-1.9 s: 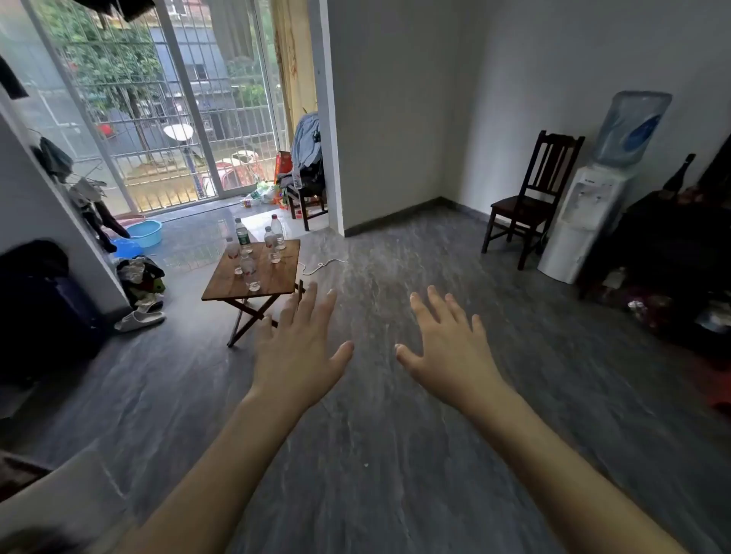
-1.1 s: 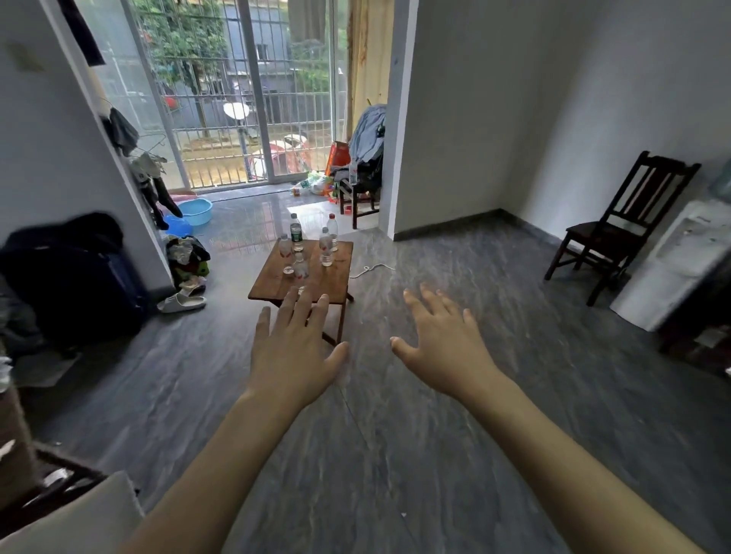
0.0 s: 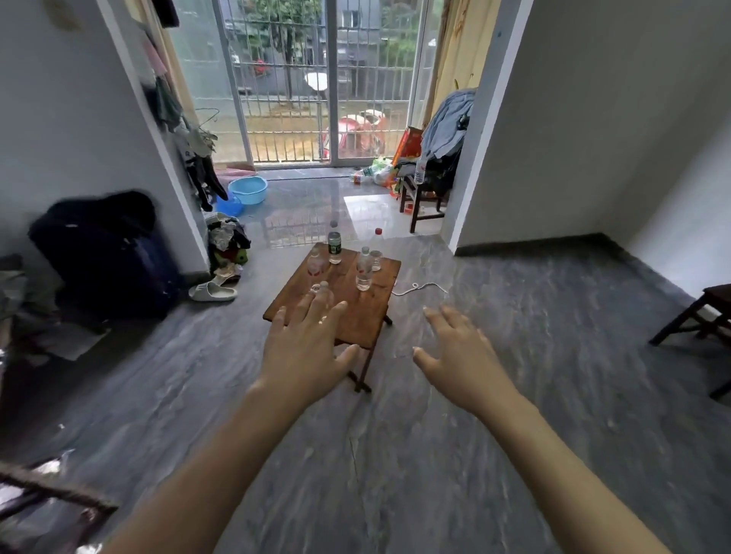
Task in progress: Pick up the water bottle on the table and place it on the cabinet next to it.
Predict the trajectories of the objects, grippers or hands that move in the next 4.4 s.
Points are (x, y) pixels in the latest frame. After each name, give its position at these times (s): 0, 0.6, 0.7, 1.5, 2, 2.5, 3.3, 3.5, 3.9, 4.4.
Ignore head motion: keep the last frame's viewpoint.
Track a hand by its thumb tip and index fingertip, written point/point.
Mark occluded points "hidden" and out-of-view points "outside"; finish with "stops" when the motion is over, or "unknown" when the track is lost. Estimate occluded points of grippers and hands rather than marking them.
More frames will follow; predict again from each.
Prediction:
clear water bottle with white cap and red-white label: (323, 295) (323, 295) (323, 295) (323, 295) (323, 295) (325, 287) (392, 164) (444, 141) (601, 153) outside
left hand: (357, 339)/(344, 295) (301, 271)/(288, 246) (302, 261)/(291, 239) (318, 271)/(307, 263) (327, 309)/(311, 290) (331, 290)/(323, 278) (393, 169)/(398, 151) (442, 143)/(455, 128) (608, 146)/(627, 135) outside
right hand: (412, 346)/(427, 303) (339, 270)/(349, 244) (338, 261)/(348, 239) (350, 268)/(354, 256) (341, 306)/(345, 296) (339, 310)/(334, 310) (404, 223)/(386, 221) (455, 209)/(429, 205) (600, 226)/(557, 221) outside

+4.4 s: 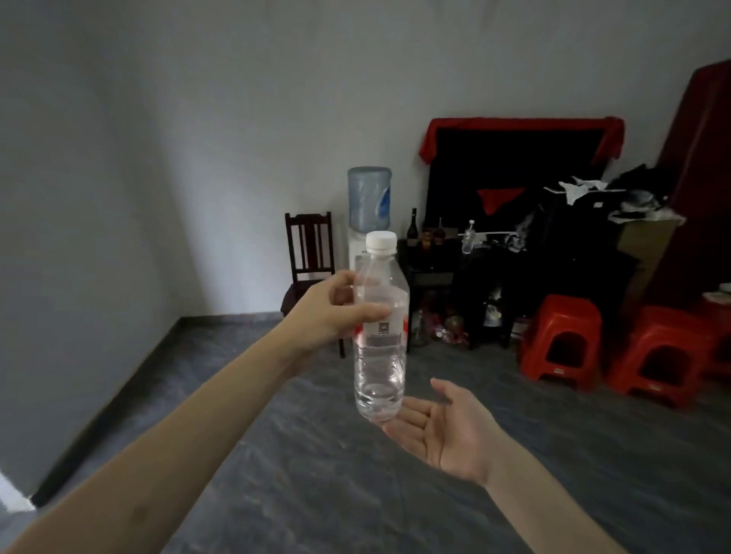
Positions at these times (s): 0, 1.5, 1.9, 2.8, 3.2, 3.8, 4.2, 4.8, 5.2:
clear water bottle with white cap and red-white label: (380, 328) (440, 195) (441, 185) (427, 180) (443, 190) (443, 219) (437, 231) stops
left hand: (392, 314)/(379, 286) (442, 186)/(442, 181) (442, 175)/(442, 173) (429, 174)/(427, 173) (445, 188)/(441, 183) (443, 220)/(438, 215) (439, 231)/(434, 227) (441, 235)/(437, 230) (437, 223)/(429, 216)
right hand: (425, 381)/(381, 409) (453, 229)/(435, 235) (451, 214)/(437, 219) (438, 203)/(427, 209) (455, 212)/(443, 216) (454, 238)/(445, 241) (447, 247)/(438, 251) (444, 243)/(442, 250) (448, 227)/(448, 228)

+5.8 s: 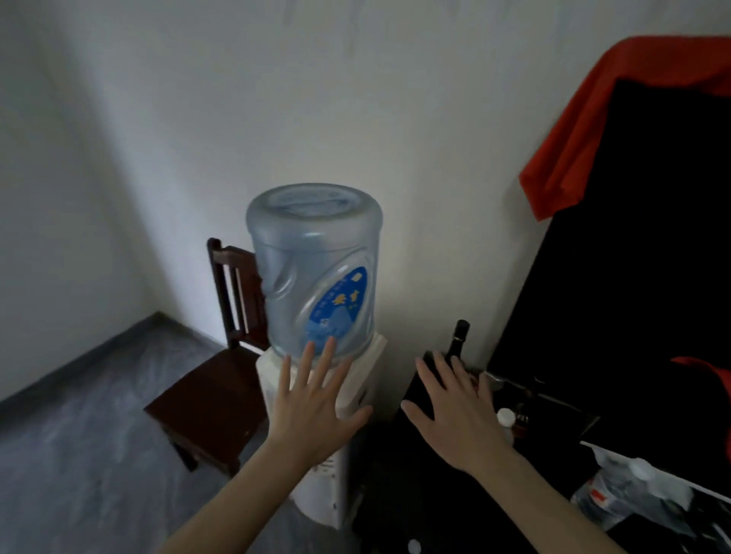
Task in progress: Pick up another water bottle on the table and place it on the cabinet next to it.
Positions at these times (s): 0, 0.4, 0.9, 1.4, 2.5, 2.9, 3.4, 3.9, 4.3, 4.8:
left hand: (370, 408)/(349, 350) outside/(91, 488) outside unknown
right hand: (406, 398)/(420, 354) (177, 524)/(214, 437) outside unknown

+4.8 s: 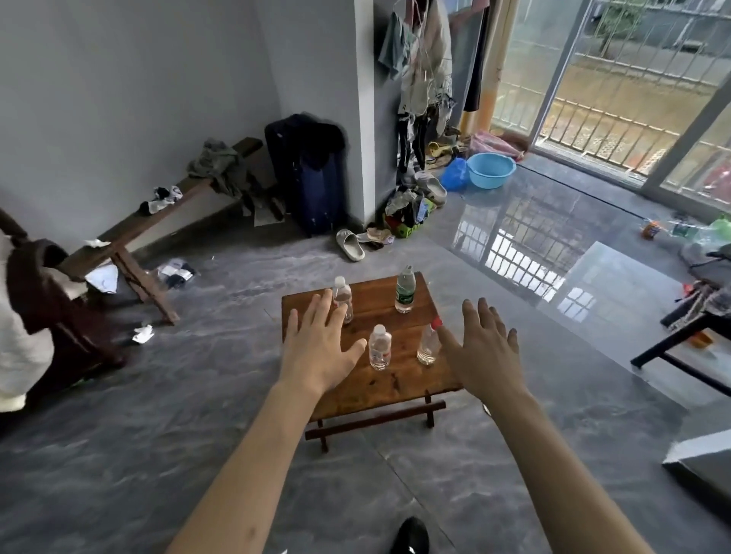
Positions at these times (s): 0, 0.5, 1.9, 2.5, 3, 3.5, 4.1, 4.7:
clear water bottle with white cap and red-white label: (379, 348) (379, 348) (379, 323) (427, 225) (560, 205) outside hidden hidden
left hand: (364, 333)/(342, 295) (378, 309)/(360, 285) (389, 329)/(377, 304) (437, 228)/(437, 193) (574, 207)/(579, 170) outside unknown
right hand: (440, 323)/(468, 298) (425, 291)/(445, 274) (389, 354)/(384, 359) (438, 269)/(413, 279) (552, 271)/(509, 274) outside/(667, 458) unknown

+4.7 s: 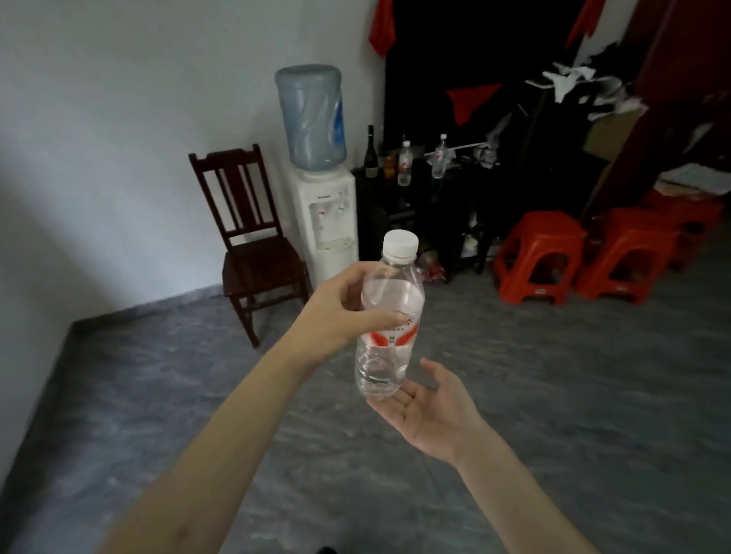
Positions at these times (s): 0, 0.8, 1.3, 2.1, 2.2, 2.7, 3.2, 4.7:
clear water bottle with white cap and red-white label: (388, 316) (375, 190) (423, 145) (446, 123) (443, 119) (427, 114) (423, 128) (418, 164)
left hand: (398, 322)/(395, 279) (379, 181)/(384, 167) (430, 138)/(430, 128) (451, 117)/(448, 108) (448, 113)/(446, 104) (430, 110)/(429, 103) (427, 128)/(422, 120) (415, 161)/(405, 148)
right hand: (412, 359)/(373, 379) (401, 245)/(373, 258) (435, 196)/(412, 205) (452, 161)/(434, 167) (449, 155)/(432, 162) (436, 148)/(423, 157) (431, 164)/(421, 173) (426, 153)/(425, 161)

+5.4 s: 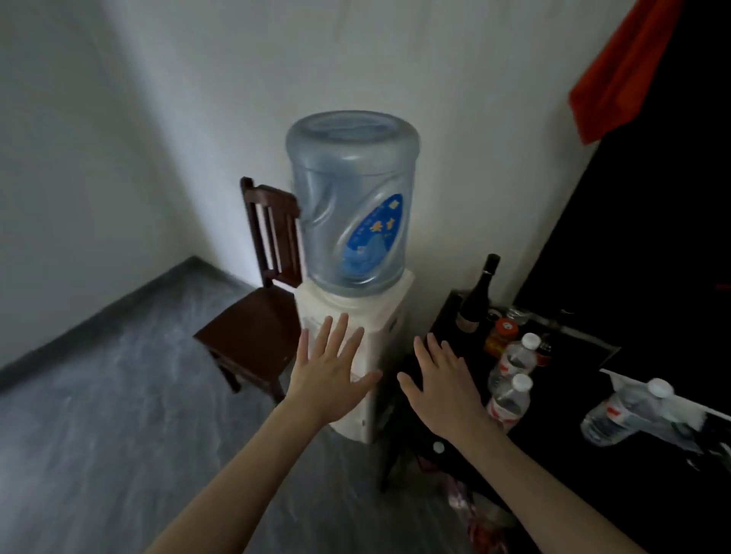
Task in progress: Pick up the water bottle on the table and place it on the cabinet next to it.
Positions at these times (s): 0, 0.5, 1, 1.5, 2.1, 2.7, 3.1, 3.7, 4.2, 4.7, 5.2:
left hand: (377, 366)/(357, 320) (76, 499)/(4, 468) outside unknown
right hand: (399, 369)/(418, 332) (122, 467)/(145, 401) outside unknown

